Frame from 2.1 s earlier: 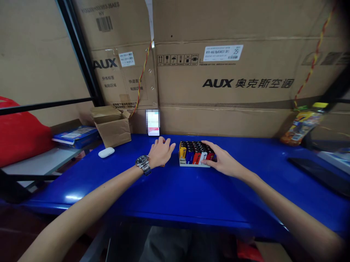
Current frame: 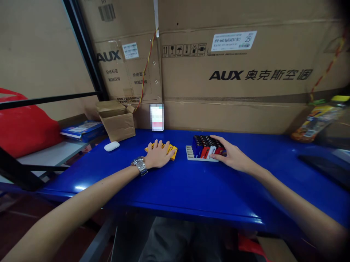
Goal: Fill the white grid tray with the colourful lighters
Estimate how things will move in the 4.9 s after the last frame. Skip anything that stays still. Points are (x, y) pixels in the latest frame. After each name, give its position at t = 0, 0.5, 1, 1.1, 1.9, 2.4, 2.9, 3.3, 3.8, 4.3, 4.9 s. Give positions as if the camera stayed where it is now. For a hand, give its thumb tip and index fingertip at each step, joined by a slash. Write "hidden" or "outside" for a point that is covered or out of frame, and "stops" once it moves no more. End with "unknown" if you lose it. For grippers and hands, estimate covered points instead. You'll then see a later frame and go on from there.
bunch of yellow lighters: (154, 147) (162, 144) (168, 138) stops
pair of yellow lighters: (172, 151) (177, 146) (181, 139) stops
pair of blue lighters: (197, 151) (197, 151) (197, 151) (197, 151) (197, 148) (198, 148) (168, 144) (159, 146) (159, 146) (160, 152) (164, 156)
pair of blue lighters: hidden hidden hidden hidden hidden hidden (199, 140) (195, 139) (184, 137) (167, 155) (171, 154)
left hand: (174, 149)/(170, 142) (183, 149)/(179, 139) (186, 138)/(178, 132) (186, 135)/(180, 133) (200, 143)/(197, 139) (199, 145)/(198, 143) (170, 139)/(168, 139) (164, 146)/(162, 148) (164, 146)/(160, 143) (159, 145)/(159, 148) (169, 151)/(169, 148)
right hand: (212, 153)/(210, 135) (211, 153)/(209, 136) (211, 154)/(209, 136) (211, 153)/(209, 136) (212, 154)/(210, 137) (213, 154)/(210, 136) (197, 144)/(194, 135) (194, 142)/(193, 136) (184, 136)/(189, 136) (171, 150)/(176, 153) (173, 159)/(175, 157)

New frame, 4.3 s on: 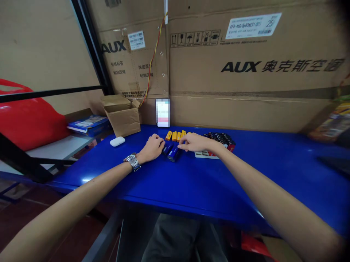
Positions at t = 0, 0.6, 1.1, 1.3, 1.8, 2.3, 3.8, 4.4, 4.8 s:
white grid tray: (209, 154) (209, 154) (209, 154) (209, 154) (209, 154) (209, 154) (209, 154) (222, 154) (215, 153)
pair of blue lighters: (166, 149) (172, 153) hidden hidden hidden hidden hidden (171, 141) (171, 141)
pair of blue lighters: (174, 152) (179, 151) (178, 153) (179, 151) (180, 149) (180, 147) hidden (181, 141) (181, 141)
blue lighter: hidden (205, 139) (205, 139) (205, 139) (201, 133) (188, 145) stops
bunch of orange-red lighters: (214, 148) (214, 148) (214, 148) (214, 148) (214, 148) hidden hidden (217, 142) (204, 134)
left hand: (165, 141)/(165, 144) (176, 148)/(176, 145) (175, 144)/(171, 133) (183, 156)/(181, 139) (189, 154)/(187, 140) (186, 154)/(182, 137) (188, 140)/(184, 133) (223, 141)/(219, 142) (205, 137)/(207, 133)
right hand: (179, 147)/(183, 150) (180, 156)/(182, 155) (176, 160)/(177, 151) (187, 152)/(183, 148) (201, 131)/(202, 129) (189, 138)/(192, 139) (204, 148)/(198, 149) (228, 148)/(218, 137) (217, 143)/(217, 139)

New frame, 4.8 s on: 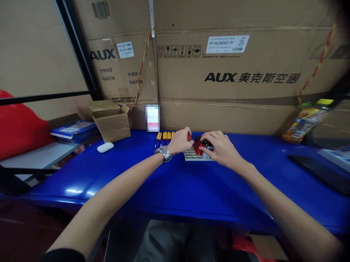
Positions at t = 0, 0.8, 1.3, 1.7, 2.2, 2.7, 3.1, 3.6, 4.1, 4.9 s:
bunch of orange-red lighters: (190, 138) (189, 133) (190, 149) (195, 137) (155, 161) (156, 159) (154, 158) (163, 158) (166, 157) (163, 155)
orange-red lighter: hidden (201, 146) (202, 136) (210, 139) (171, 165) (170, 161) (169, 159) (170, 159) (172, 156) (175, 150)
left hand: (190, 140)/(192, 136) (190, 125)/(189, 125) (201, 147)/(200, 144) (200, 130)/(197, 133) (166, 154)/(156, 163) (156, 153)/(152, 150) (146, 150)/(144, 150) (161, 147)/(159, 144) (168, 150)/(165, 142) (168, 130)/(168, 135)
right hand: (201, 146)/(201, 142) (203, 140)/(205, 141) (205, 129)/(211, 129) (211, 129)/(215, 129) (167, 153)/(170, 156) (170, 159)/(171, 160) (172, 166)/(169, 163) (169, 165)/(168, 153) (161, 163)/(169, 143) (177, 138)/(179, 138)

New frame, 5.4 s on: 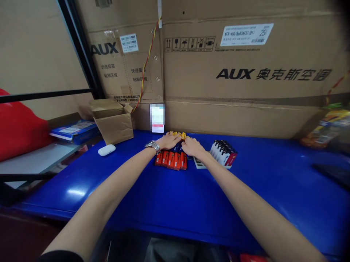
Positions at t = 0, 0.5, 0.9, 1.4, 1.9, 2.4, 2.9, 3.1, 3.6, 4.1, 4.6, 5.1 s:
white grid tray: (212, 162) (212, 162) (212, 162) (212, 162) (212, 162) (212, 162) (213, 163) (214, 163) (207, 160) (212, 160) (209, 159) (209, 155)
bunch of orange-red lighters: (168, 159) (168, 159) (168, 159) (175, 157) (172, 154) (170, 152) stops
white lighter: hidden hidden hidden hidden hidden hidden hidden hidden hidden (215, 141) (164, 174) hidden
right hand: (183, 142)/(184, 143) (184, 143)/(185, 140) (181, 146)/(183, 141) (180, 149)/(182, 141) (179, 150)/(181, 142) (235, 150)/(228, 147) (228, 164)/(222, 139) (224, 165)/(222, 138) (225, 162)/(224, 141) (224, 163)/(225, 140) (217, 157)/(215, 145) (220, 153)/(219, 147)

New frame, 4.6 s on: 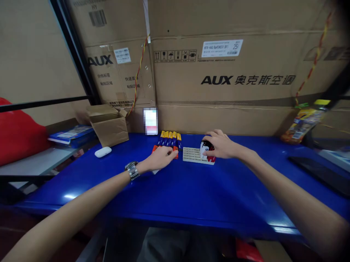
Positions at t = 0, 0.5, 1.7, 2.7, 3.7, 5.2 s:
white grid tray: (197, 156) (197, 152) (212, 167) (209, 164) stops
white lighter: (156, 170) hidden (156, 164) (156, 164) (156, 164) (158, 160)
pair of white lighters: (204, 150) (204, 148) hidden (211, 142) (187, 135) (185, 134)
white lighter: hidden hidden hidden (219, 131) (193, 135) (191, 133)
bunch of dark red lighters: (211, 156) (211, 154) (226, 159) stops
left hand: (179, 151)/(171, 159) (166, 153)/(164, 157) (215, 173)/(208, 169) (211, 140)/(209, 142) (188, 133)/(187, 134) (155, 162)/(155, 164)

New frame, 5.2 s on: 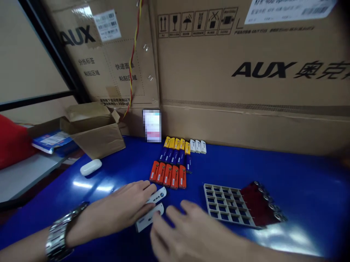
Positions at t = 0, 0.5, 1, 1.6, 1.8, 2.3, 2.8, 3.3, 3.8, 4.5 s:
white grid tray: (231, 205) (231, 205) (231, 205) (231, 205) (231, 205) (238, 209) (237, 211) (238, 209) (239, 220) (247, 233)
white lighter: (156, 197) (158, 196) (188, 167) (211, 145) stops
white lighter: (149, 218) (194, 175) (229, 143) (216, 147) stops
bunch of dark red lighters: (261, 205) (261, 205) (261, 205) (261, 205) (261, 205) (262, 205) (258, 204) (283, 173) (212, 167) (216, 177)
left hand: (151, 205)/(152, 203) (153, 199)/(150, 202) (217, 149)/(211, 145) (212, 153)/(209, 153) (213, 152)/(210, 151) (249, 233)/(242, 197) (247, 231)/(246, 201) (245, 231)/(246, 201) (231, 224)/(224, 216) (203, 175)/(205, 170)
right hand: (162, 235)/(158, 231) (166, 247)/(171, 250) (234, 146)/(229, 148) (223, 153)/(214, 151) (225, 152)/(215, 150) (259, 221)/(253, 175) (254, 206)/(249, 190) (275, 173)/(278, 153) (205, 161)/(203, 152) (212, 163)/(206, 150)

